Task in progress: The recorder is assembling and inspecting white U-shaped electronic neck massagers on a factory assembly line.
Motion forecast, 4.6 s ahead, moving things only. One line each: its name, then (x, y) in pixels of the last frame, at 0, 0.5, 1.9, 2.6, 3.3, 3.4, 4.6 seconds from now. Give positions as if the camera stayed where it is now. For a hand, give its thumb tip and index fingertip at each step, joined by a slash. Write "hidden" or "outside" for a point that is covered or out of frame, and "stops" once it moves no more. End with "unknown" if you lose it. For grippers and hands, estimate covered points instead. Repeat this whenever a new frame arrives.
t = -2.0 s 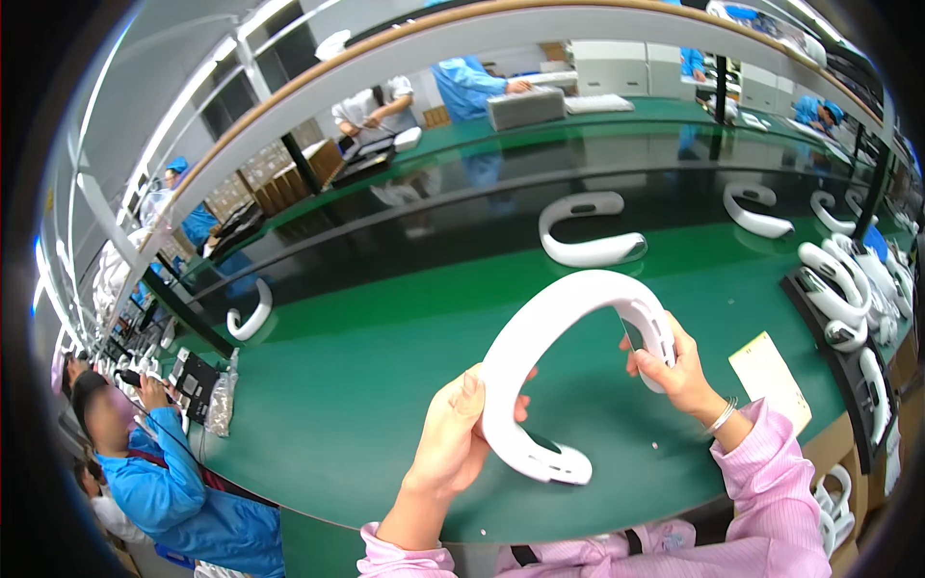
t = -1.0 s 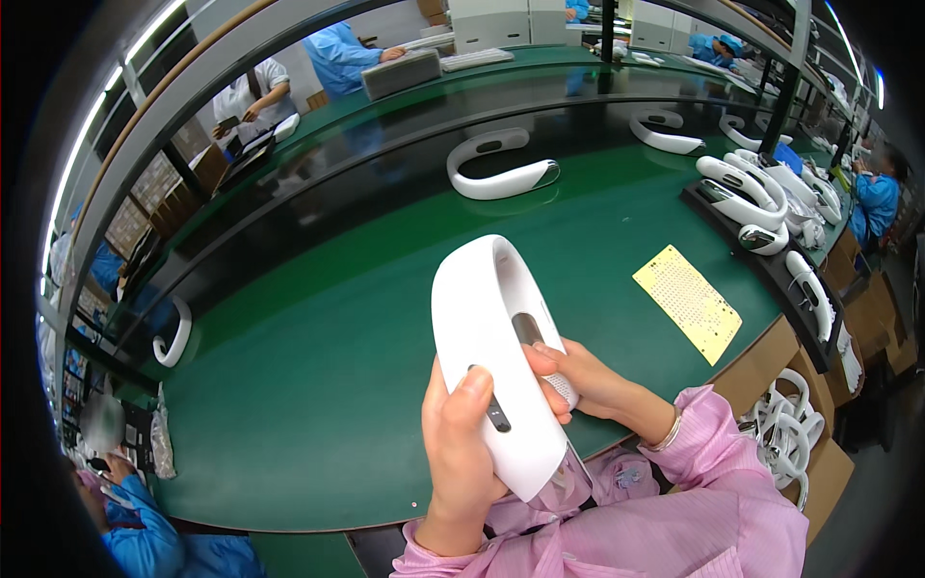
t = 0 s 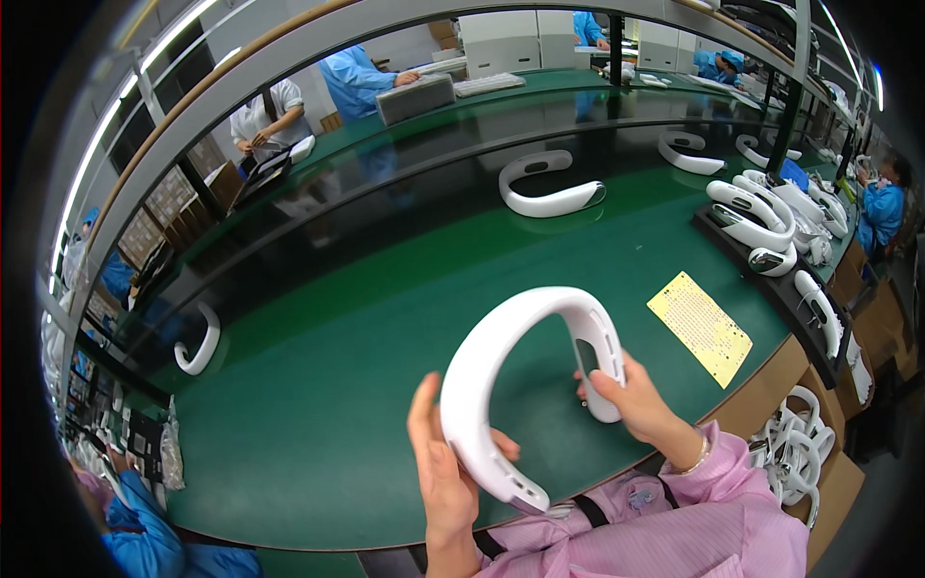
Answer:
white U-shaped neck massager: (520, 311) (455, 381) (484, 476) (452, 212) stops
white U-shaped neck massager: (211, 340) (211, 340) (211, 340) (211, 340) hidden hidden (476, 311)
left hand: (434, 441)/(433, 377) (456, 410)/(457, 391) (363, 397)/(415, 389) (286, 328)/(276, 321) (301, 325)/(288, 307) (316, 333)/(306, 311) (473, 419)/(500, 368)
right hand: (594, 370)/(583, 355) (560, 434)/(520, 367) (533, 352)/(533, 339) (459, 327)/(452, 313) (440, 336)/(429, 280) (449, 333)/(444, 269) (545, 355)/(541, 352)

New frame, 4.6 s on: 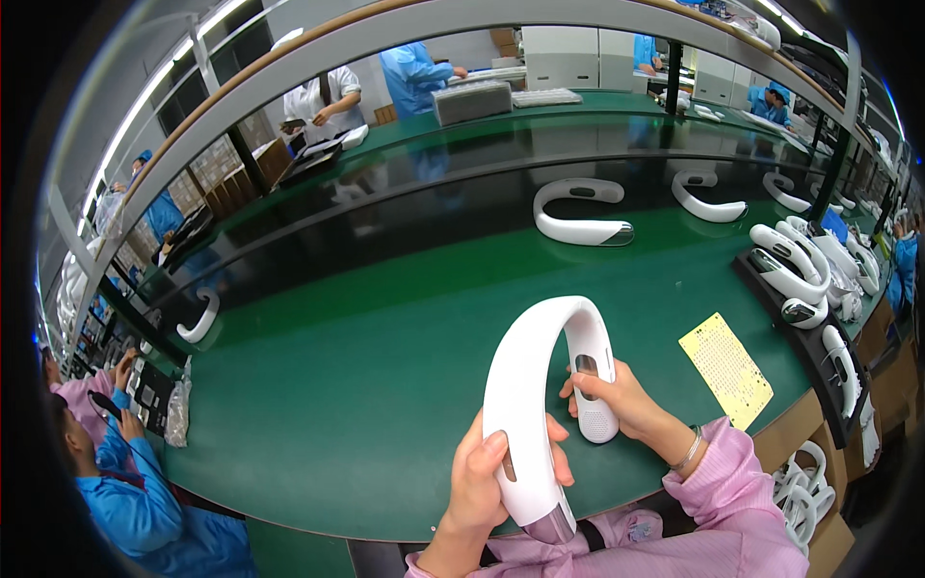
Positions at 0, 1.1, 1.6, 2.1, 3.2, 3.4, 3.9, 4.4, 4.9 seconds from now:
white U-shaped neck massager: (532, 329) (589, 350) (560, 344) (484, 402) (589, 418) (581, 421) (560, 496) (508, 461) (520, 217)
left hand: (500, 431)/(532, 385) (577, 435)/(586, 398) (494, 447)/(432, 391) (486, 417)/(488, 398) (497, 532)/(470, 474) (493, 539)/(457, 468) (396, 425)/(458, 433) (415, 408)/(456, 401) (330, 332)/(323, 320)
right hand: (575, 378)/(571, 374) (571, 381)/(558, 379) (627, 385)/(611, 348) (563, 496)/(541, 398) (641, 445)/(652, 402) (633, 446)/(646, 401) (652, 373)/(594, 394) (572, 365)/(571, 360) (490, 330)/(491, 304)

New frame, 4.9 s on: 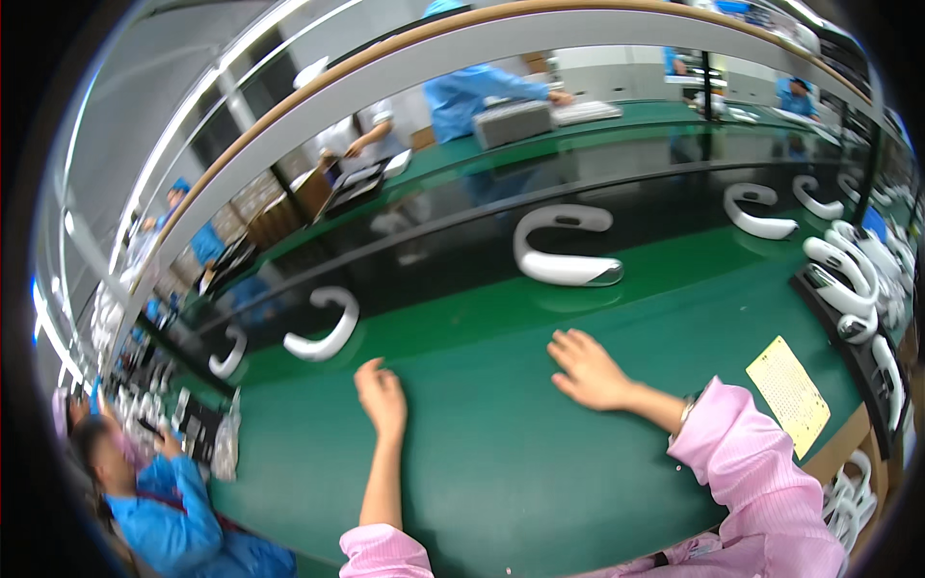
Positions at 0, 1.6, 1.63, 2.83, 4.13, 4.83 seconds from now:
white U-shaped neck massager: (343, 331) (604, 401) (604, 400) (655, 411) (596, 449) (645, 472)
left hand: (385, 377)/(377, 365) (541, 502)/(591, 490) (540, 501)/(589, 491) (666, 507)/(670, 459) (568, 474)/(575, 448) (534, 497)/(567, 476)
right hand: (555, 371)/(554, 343) (652, 418)/(644, 412) (653, 417)/(645, 409) (639, 428)/(622, 423) (677, 530)/(652, 441) (719, 500)/(715, 450)

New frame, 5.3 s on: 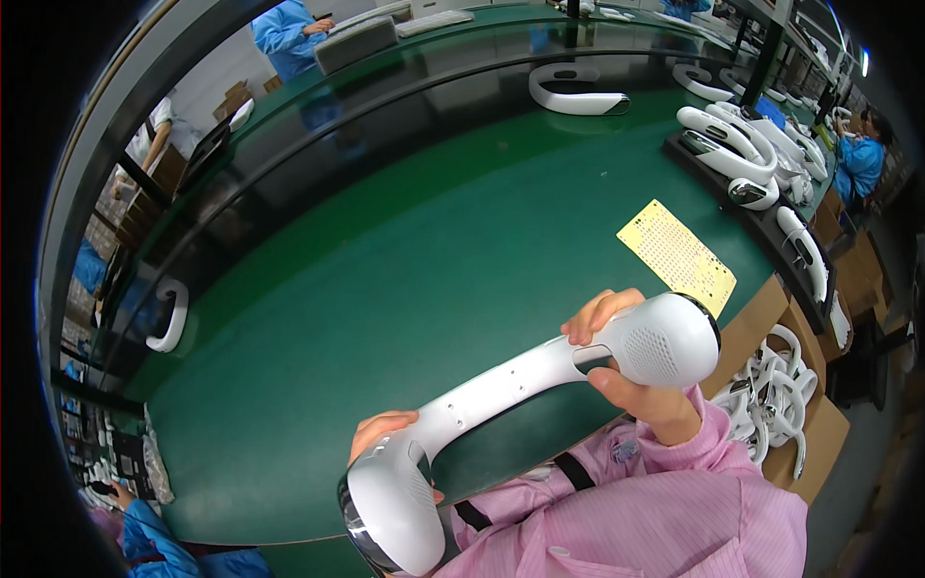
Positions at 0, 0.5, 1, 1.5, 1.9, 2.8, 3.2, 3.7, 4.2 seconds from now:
white U-shaped neck massager: (503, 386) (499, 433) (484, 477) (455, 469) (441, 454) (293, 168) stops
white U-shaped neck massager: (179, 314) (179, 314) (179, 314) (179, 314) (179, 314) (179, 314) (168, 240) (252, 265) (341, 271)
left hand: (451, 479)/(400, 414) (415, 415)/(361, 384) (350, 398)/(392, 371) (322, 391)/(370, 367) (303, 390)/(352, 371) (230, 305)/(204, 289) (242, 266)/(227, 266) (273, 382)/(338, 324) (372, 410)/(393, 328)
right hand: (587, 378)/(595, 329) (564, 379)/(552, 284) (566, 309)/(534, 293) (509, 336)/(501, 296) (494, 318)/(484, 286) (417, 263)/(405, 237) (406, 265)/(388, 231) (473, 294)/(452, 266) (480, 321)/(455, 310)

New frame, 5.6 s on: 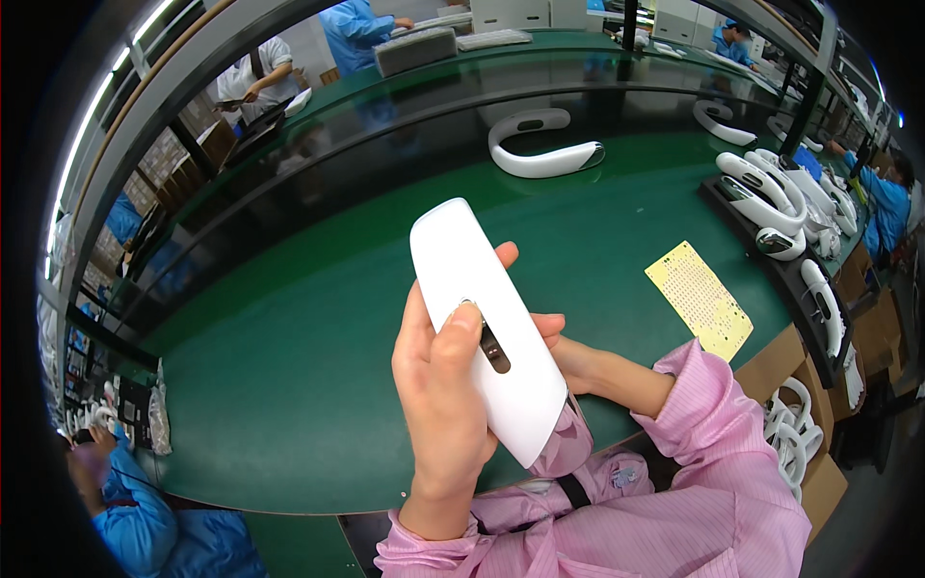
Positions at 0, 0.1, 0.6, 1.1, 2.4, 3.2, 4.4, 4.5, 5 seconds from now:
white U-shaped neck massager: (455, 260) (458, 260) (469, 265) (387, 286) (476, 311) (449, 396) (393, 152) stops
left hand: (459, 302)/(473, 248) (462, 308)/(475, 251) (492, 371)/(488, 288) (415, 369)/(373, 339) (431, 416)/(390, 352) (367, 330)/(398, 325) (373, 317)/(337, 285) (372, 321)/(338, 291) (363, 320)/(330, 294)
right hand: (500, 341)/(477, 348) (500, 341)/(478, 349) (505, 340)/(482, 345) (576, 370)/(538, 284) (546, 322)/(559, 263) (496, 277)/(500, 273) unknown

